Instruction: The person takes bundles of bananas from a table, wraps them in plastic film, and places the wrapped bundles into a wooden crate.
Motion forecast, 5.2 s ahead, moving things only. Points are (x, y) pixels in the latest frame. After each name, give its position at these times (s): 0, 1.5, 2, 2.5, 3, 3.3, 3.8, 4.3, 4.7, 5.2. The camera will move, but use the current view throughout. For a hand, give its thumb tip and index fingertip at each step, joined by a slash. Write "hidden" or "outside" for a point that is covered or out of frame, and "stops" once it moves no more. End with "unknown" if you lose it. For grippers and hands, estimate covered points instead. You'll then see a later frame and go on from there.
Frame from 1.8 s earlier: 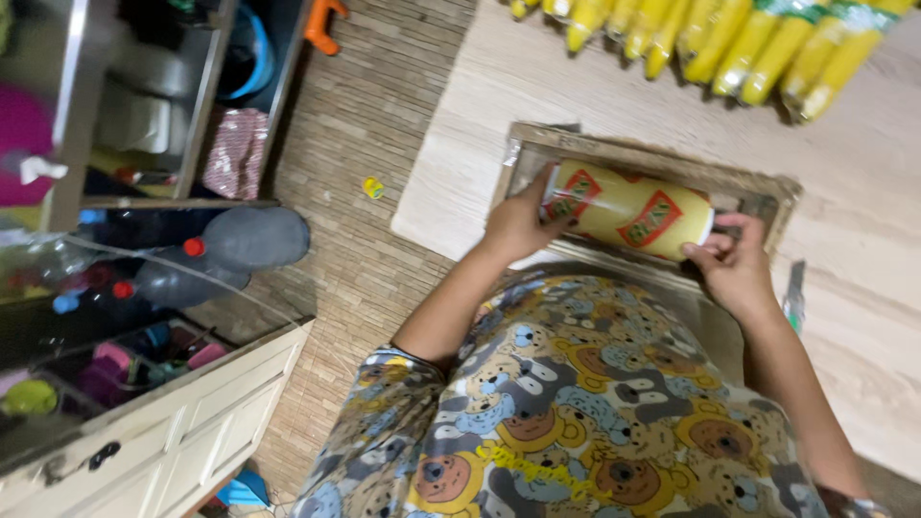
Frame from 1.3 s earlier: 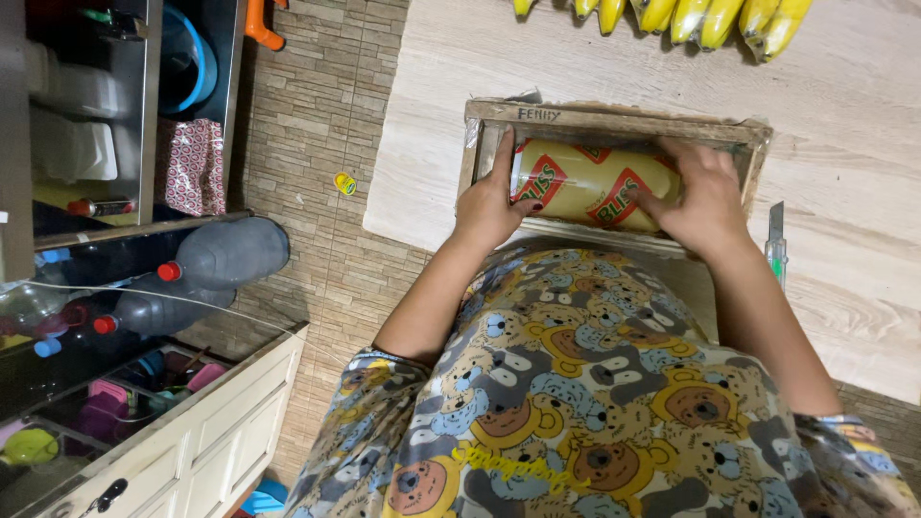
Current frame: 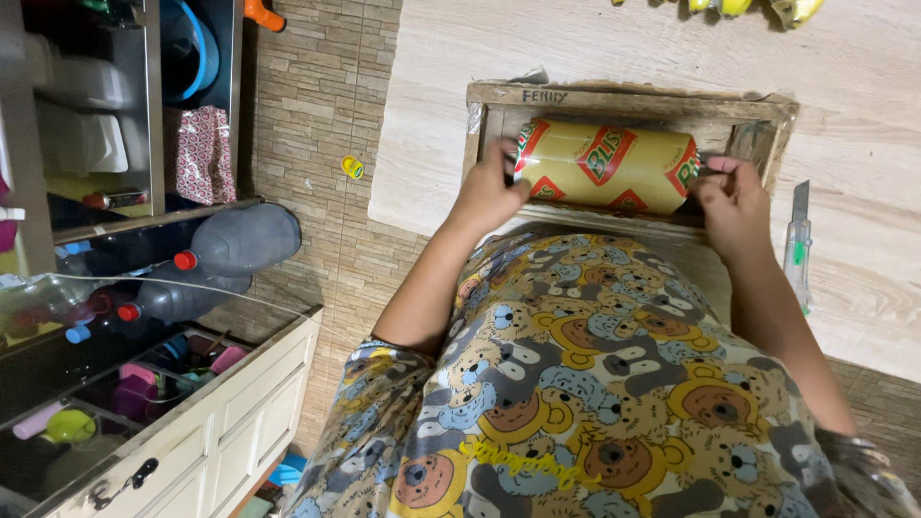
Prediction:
yellow Bliss plastic film roll: (606, 167) (605, 165) (608, 160) (609, 173) (610, 176) (608, 171) (629, 180) (626, 176) (617, 179) (611, 177)
left hand: (523, 184)/(515, 147) (526, 151)/(531, 131) (526, 142)/(532, 128) (533, 157)/(535, 150) (538, 185)/(535, 166) (550, 163)/(549, 142) (567, 175)/(574, 154) (565, 171)/(561, 153) (557, 176)/(562, 156) (553, 182)/(559, 157)
right hand: (697, 184)/(704, 167) (688, 177)/(696, 148) (641, 202)/(660, 163) (669, 172)/(673, 174) (665, 204)/(693, 192) (670, 175)/(693, 181) (686, 204)/(709, 236) (689, 200)/(689, 181) (683, 200)/(679, 188) (677, 215)/(680, 197)

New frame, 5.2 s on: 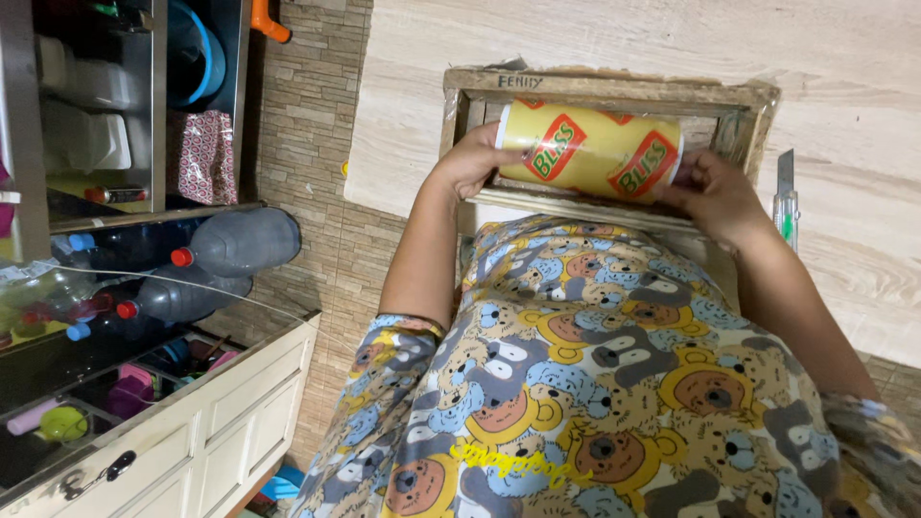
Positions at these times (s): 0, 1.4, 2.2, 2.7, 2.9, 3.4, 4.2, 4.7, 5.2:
left hand: (529, 155)/(536, 133) (533, 169)/(537, 140) stops
right hand: (657, 187)/(662, 170) (640, 208)/(671, 159) (641, 206)/(679, 150) (646, 203)/(686, 151) (652, 200)/(682, 151) (649, 200)/(679, 152) (673, 179)/(677, 170) (686, 152)/(695, 163) (702, 154)/(701, 153)

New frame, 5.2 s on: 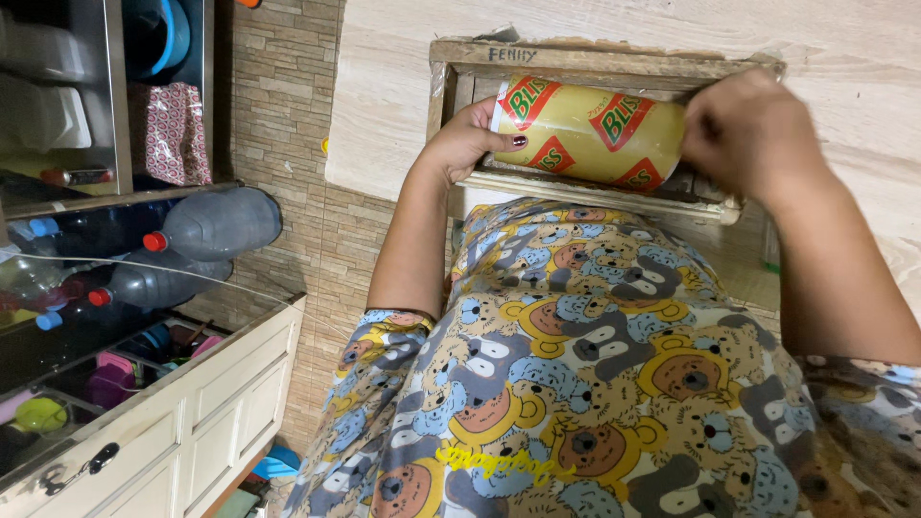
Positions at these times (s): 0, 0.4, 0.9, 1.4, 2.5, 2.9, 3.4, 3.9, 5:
left hand: (525, 149)/(529, 113) (524, 149)/(529, 115) (524, 148)/(528, 114) (523, 147)/(527, 114) (523, 148)/(527, 115) (523, 149)/(526, 117) (522, 147)/(525, 116) (521, 147)/(525, 116) (577, 137)/(581, 81)
right hand: (694, 131)/(693, 130) (655, 166)/(672, 117) (655, 163)/(675, 108) (651, 162)/(667, 117) (650, 169)/(677, 135) (649, 167)/(681, 132) (649, 167)/(671, 153) (660, 155)/(675, 136) (663, 161)/(665, 158)

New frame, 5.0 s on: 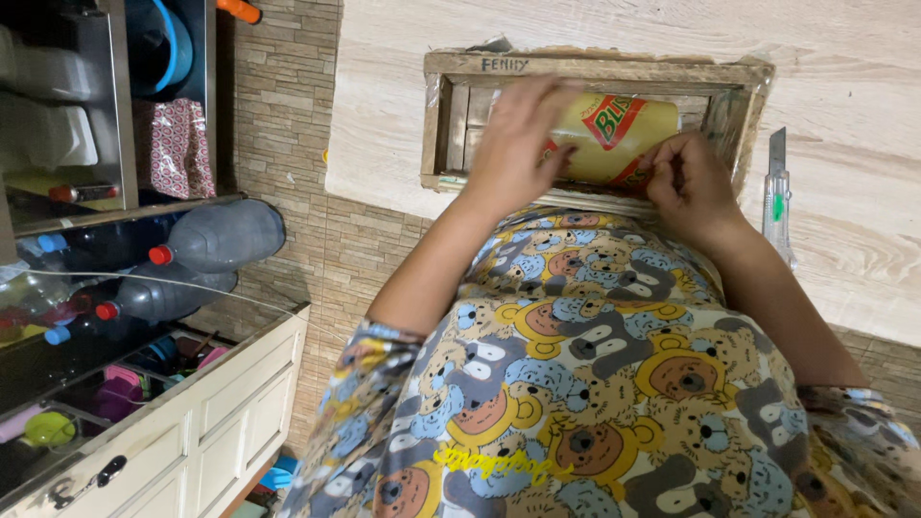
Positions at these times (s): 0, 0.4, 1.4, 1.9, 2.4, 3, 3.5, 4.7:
yellow Bliss plastic film roll: (587, 137) (587, 127) (596, 143) (599, 153) (573, 139) (607, 111) (588, 136) (588, 136)
banana bundle with green tape: hidden hidden hidden outside outside (651, 160) (638, 194) (627, 194)
left hand: (574, 143)/(576, 88) (612, 158)/(609, 158) (599, 185)/(604, 176) (608, 190)/(618, 184) (582, 209)/(601, 209) (649, 228)/(655, 208) (614, 159)/(620, 163) (545, 143)/(557, 142)
right hand: (660, 165)/(662, 162) (679, 151)/(672, 152) outside outside outside (683, 199)/(734, 141) (673, 230)/(712, 176) (624, 240)/(599, 156)

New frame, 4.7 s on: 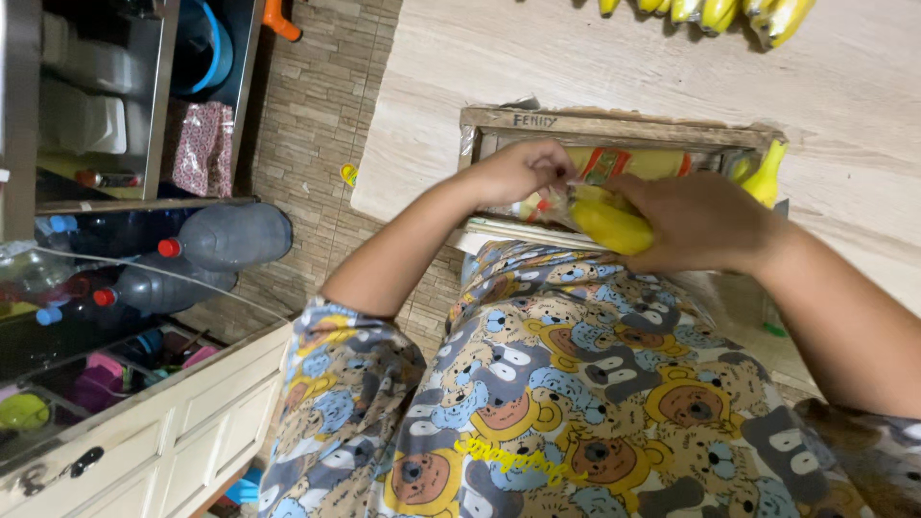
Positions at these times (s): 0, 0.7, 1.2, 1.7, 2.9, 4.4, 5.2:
banana bundle with green tape: (633, 226) (636, 233) (628, 247) (638, 225) (619, 187) (582, 184) (570, 167)
green and clear utility knife: (770, 309) (770, 309) (770, 309) (770, 309) (770, 309) (770, 309) (772, 267)
left hand: (560, 174)/(572, 175) (537, 201)/(544, 198) (609, 200)/(612, 198) (589, 251)/(594, 163) (574, 241)/(601, 151) (583, 205)/(575, 146) (555, 212)/(573, 127)
right hand: (628, 267)/(610, 190) (644, 281)/(618, 224) (635, 290)/(623, 262) (601, 229)/(616, 234) (643, 218)/(646, 147) (589, 210)/(584, 157) (729, 152)/(726, 107)

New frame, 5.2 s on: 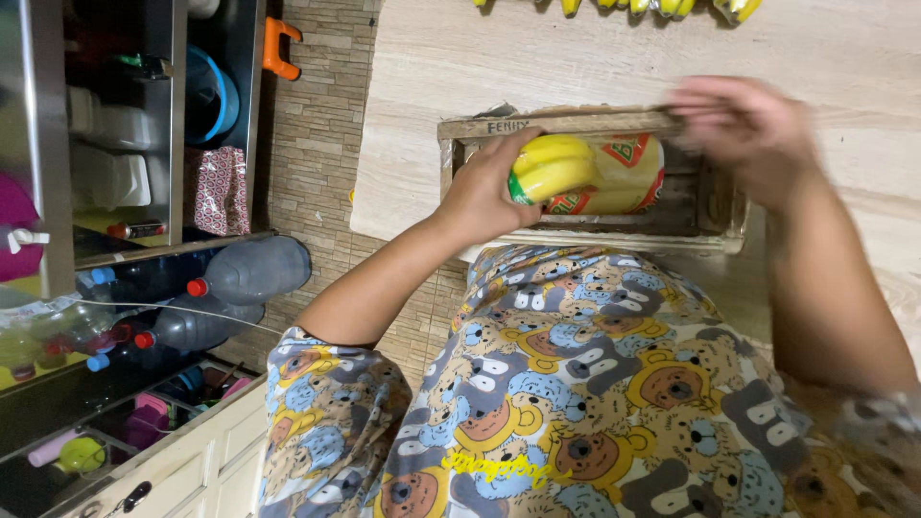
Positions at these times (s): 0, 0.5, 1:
banana bundle with green tape: (544, 170) (505, 155) (513, 117)
green and clear utility knife: (767, 241) (770, 226) (691, 227)
left hand: (536, 215)/(541, 131) (515, 182)/(520, 132) (524, 127)/(528, 114)
right hand: (699, 136)/(689, 91) (749, 249)/(786, 229) (692, 247)/(694, 218)

